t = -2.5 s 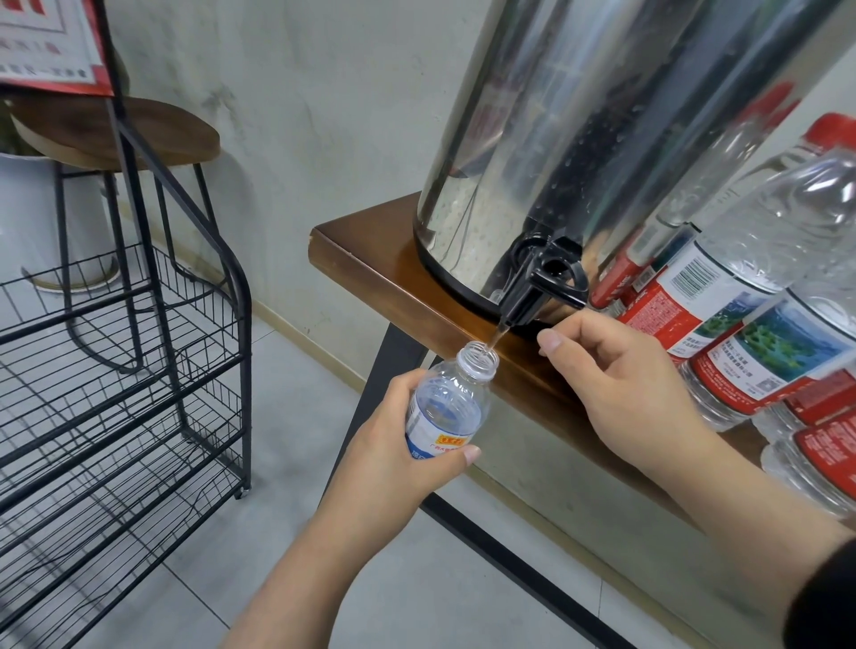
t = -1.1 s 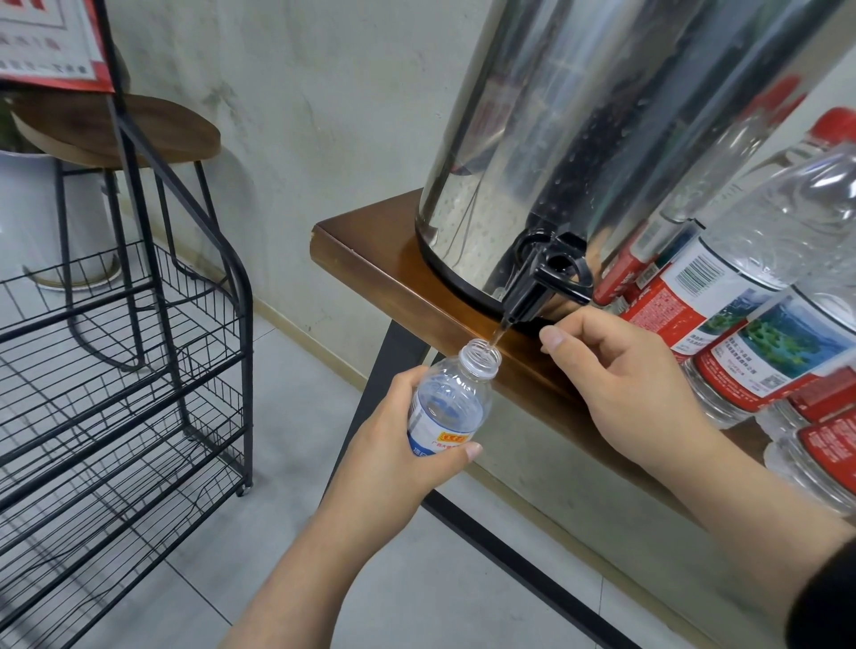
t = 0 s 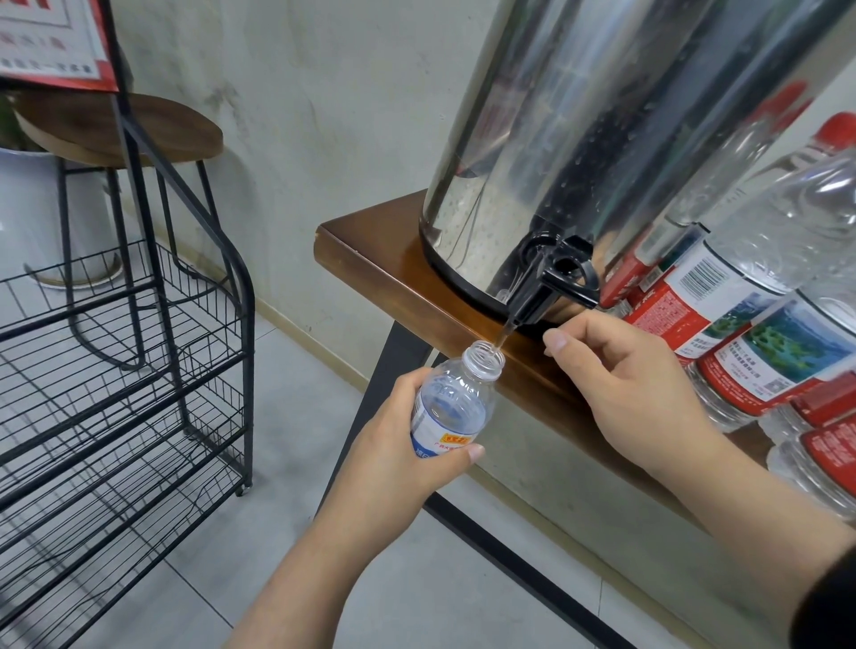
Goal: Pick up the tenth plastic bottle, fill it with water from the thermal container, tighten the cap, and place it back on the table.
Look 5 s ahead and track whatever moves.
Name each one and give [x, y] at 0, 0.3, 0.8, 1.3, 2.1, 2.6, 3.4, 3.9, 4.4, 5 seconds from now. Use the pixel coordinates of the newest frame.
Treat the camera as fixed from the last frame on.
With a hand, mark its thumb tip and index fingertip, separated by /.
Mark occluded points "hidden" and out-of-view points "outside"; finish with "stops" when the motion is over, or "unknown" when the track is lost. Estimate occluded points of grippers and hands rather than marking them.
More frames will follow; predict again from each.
white bottle cap: hidden hidden hidden hidden hidden [577, 350] [566, 345] stops
right hand: [558, 333]/[549, 362] [559, 335]/[550, 363] [557, 334]/[550, 363] [556, 337]/[549, 365] [555, 346]/[535, 349] [555, 362]/[549, 346] [542, 359]/[543, 330] [540, 360]/[538, 334] stops

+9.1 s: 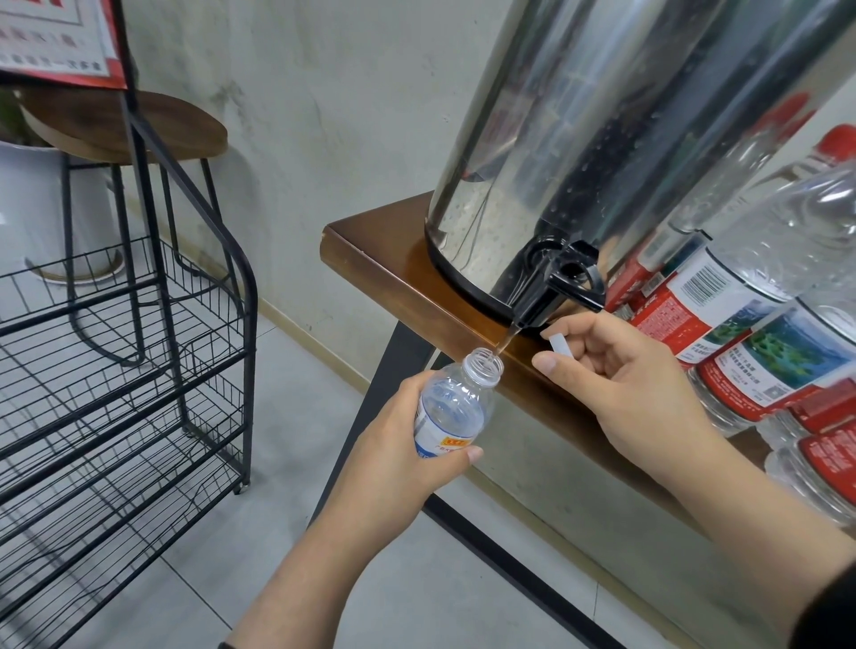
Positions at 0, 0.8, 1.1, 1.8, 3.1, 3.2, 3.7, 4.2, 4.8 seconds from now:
right hand: [544, 359]/[539, 340] [545, 360]/[540, 340] [545, 361]/[539, 340] [546, 360]/[539, 340] [544, 360]/[540, 341] [544, 362]/[539, 342] [544, 359]/[540, 340] [555, 347]/[544, 347] [562, 339]/[546, 326]

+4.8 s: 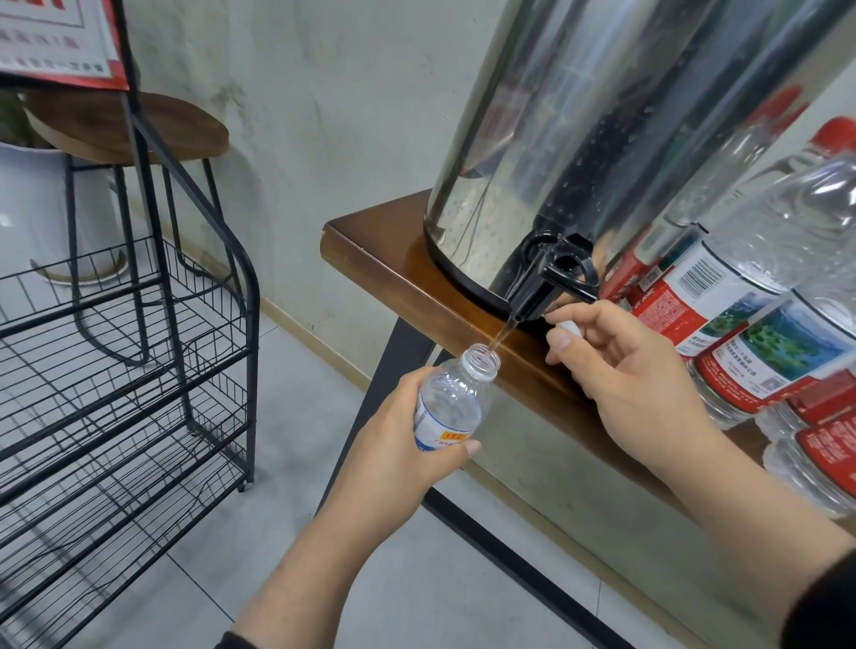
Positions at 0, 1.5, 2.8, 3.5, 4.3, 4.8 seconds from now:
white bottle cap: [568, 329] [567, 329] [700, 236] [615, 263] [606, 280] [603, 286]
right hand: [560, 332]/[544, 320] [558, 331]/[543, 329] [657, 211]/[630, 250] [565, 236]/[536, 247] [567, 268]/[551, 233] unknown

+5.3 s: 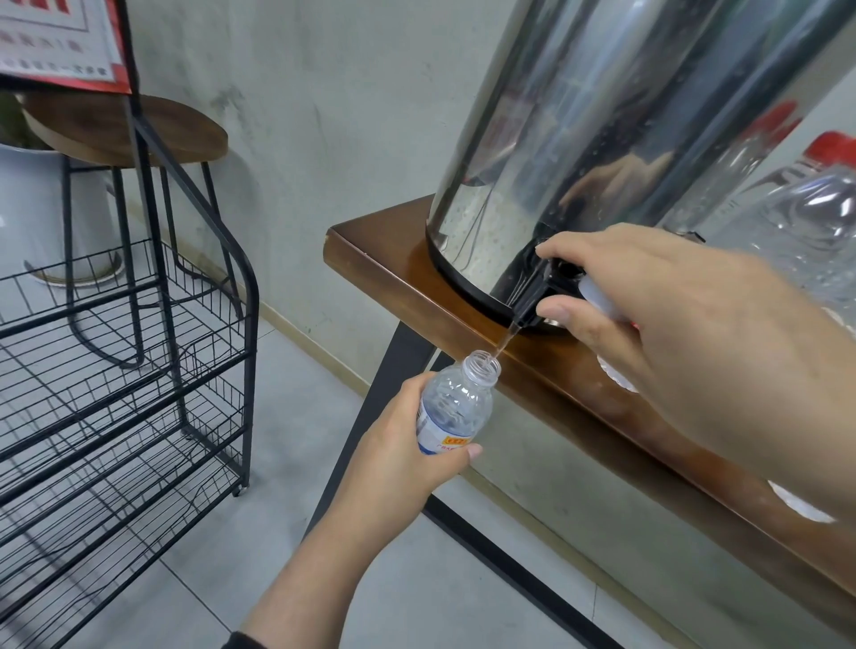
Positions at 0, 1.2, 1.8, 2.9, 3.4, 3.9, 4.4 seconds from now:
clear plastic bottle with blue and white label: [452, 419] [452, 419] [452, 418] [505, 508] outside hidden hidden
white bottle cap: [602, 297] [602, 297] [602, 294] [794, 420] hidden hidden hidden
black tap lever of the thermal container: [566, 277] [566, 275] [566, 272] [623, 216] stops
left hand: [481, 447]/[449, 377] [480, 448]/[449, 379] [481, 449]/[449, 379] [548, 551]/[523, 458] unknown
right hand: [531, 245]/[538, 200] [553, 284]/[546, 252] [559, 274]/[550, 246] [819, 452]/[670, 372] unknown

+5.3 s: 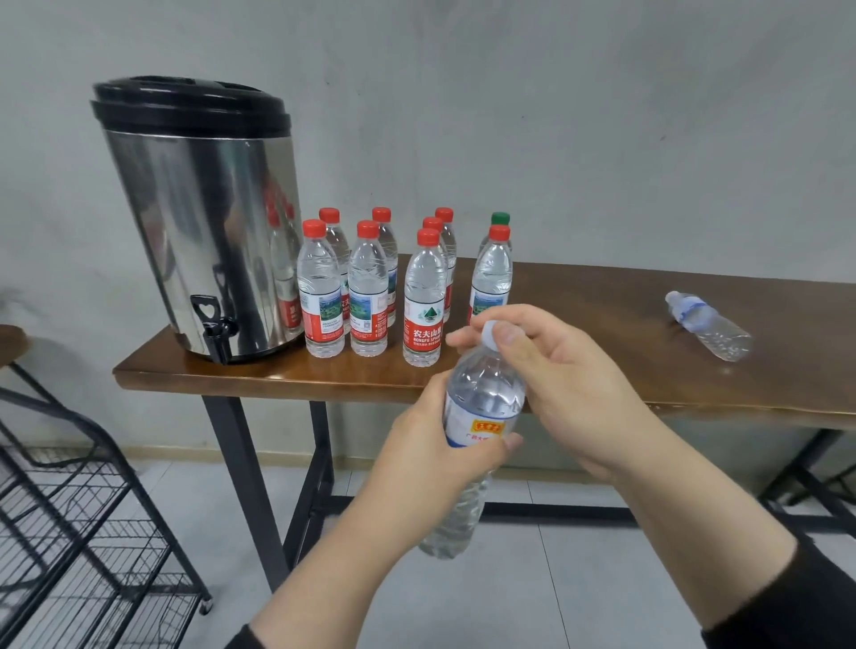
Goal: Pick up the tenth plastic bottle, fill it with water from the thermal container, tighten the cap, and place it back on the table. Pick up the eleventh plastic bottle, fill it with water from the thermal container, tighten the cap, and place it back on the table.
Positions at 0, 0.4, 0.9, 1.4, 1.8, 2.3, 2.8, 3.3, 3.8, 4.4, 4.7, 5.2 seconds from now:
clear plastic bottle with blue and white label: [475, 435] [477, 426] [567, 340] [580, 295] [568, 278] [570, 276] [570, 276] [570, 276] hidden hidden hidden hidden
white bottle cap: [496, 335] [492, 330] [578, 256] [584, 241] [569, 228] [582, 229] [582, 229] [582, 229] hidden hidden hidden hidden
clear plastic bottle with blue and white label: [709, 327] [709, 327] [709, 327] [709, 327] [701, 319] [692, 309] [556, 298] [198, 408] [176, 468] [215, 415] [211, 408] [209, 404]
white bottle cap: [673, 298] [673, 298] [673, 298] [673, 298] [677, 294] [673, 276] [556, 212] [248, 305] [206, 341] [211, 288] [215, 289] [230, 309]
left hand: [517, 439]/[490, 382] [515, 427]/[488, 375] [605, 335]/[573, 294] [607, 286]/[575, 265] [593, 275]/[562, 258] [622, 274]/[595, 246] [588, 263]/[553, 251] [279, 392]/[247, 330] [216, 436]/[226, 401] [255, 417]/[219, 389] [252, 412]/[218, 384] [252, 407]/[219, 379]
right hand: [493, 325]/[470, 327] [497, 322]/[469, 331] [647, 263]/[633, 245] [668, 295]/[676, 283] [682, 333]/[705, 315] [688, 324]/[697, 318] [566, 337]/[570, 297] [233, 296]/[281, 325] [201, 345]/[175, 352] [172, 296]/[181, 303] [183, 311]/[197, 311] [194, 314]/[217, 319]

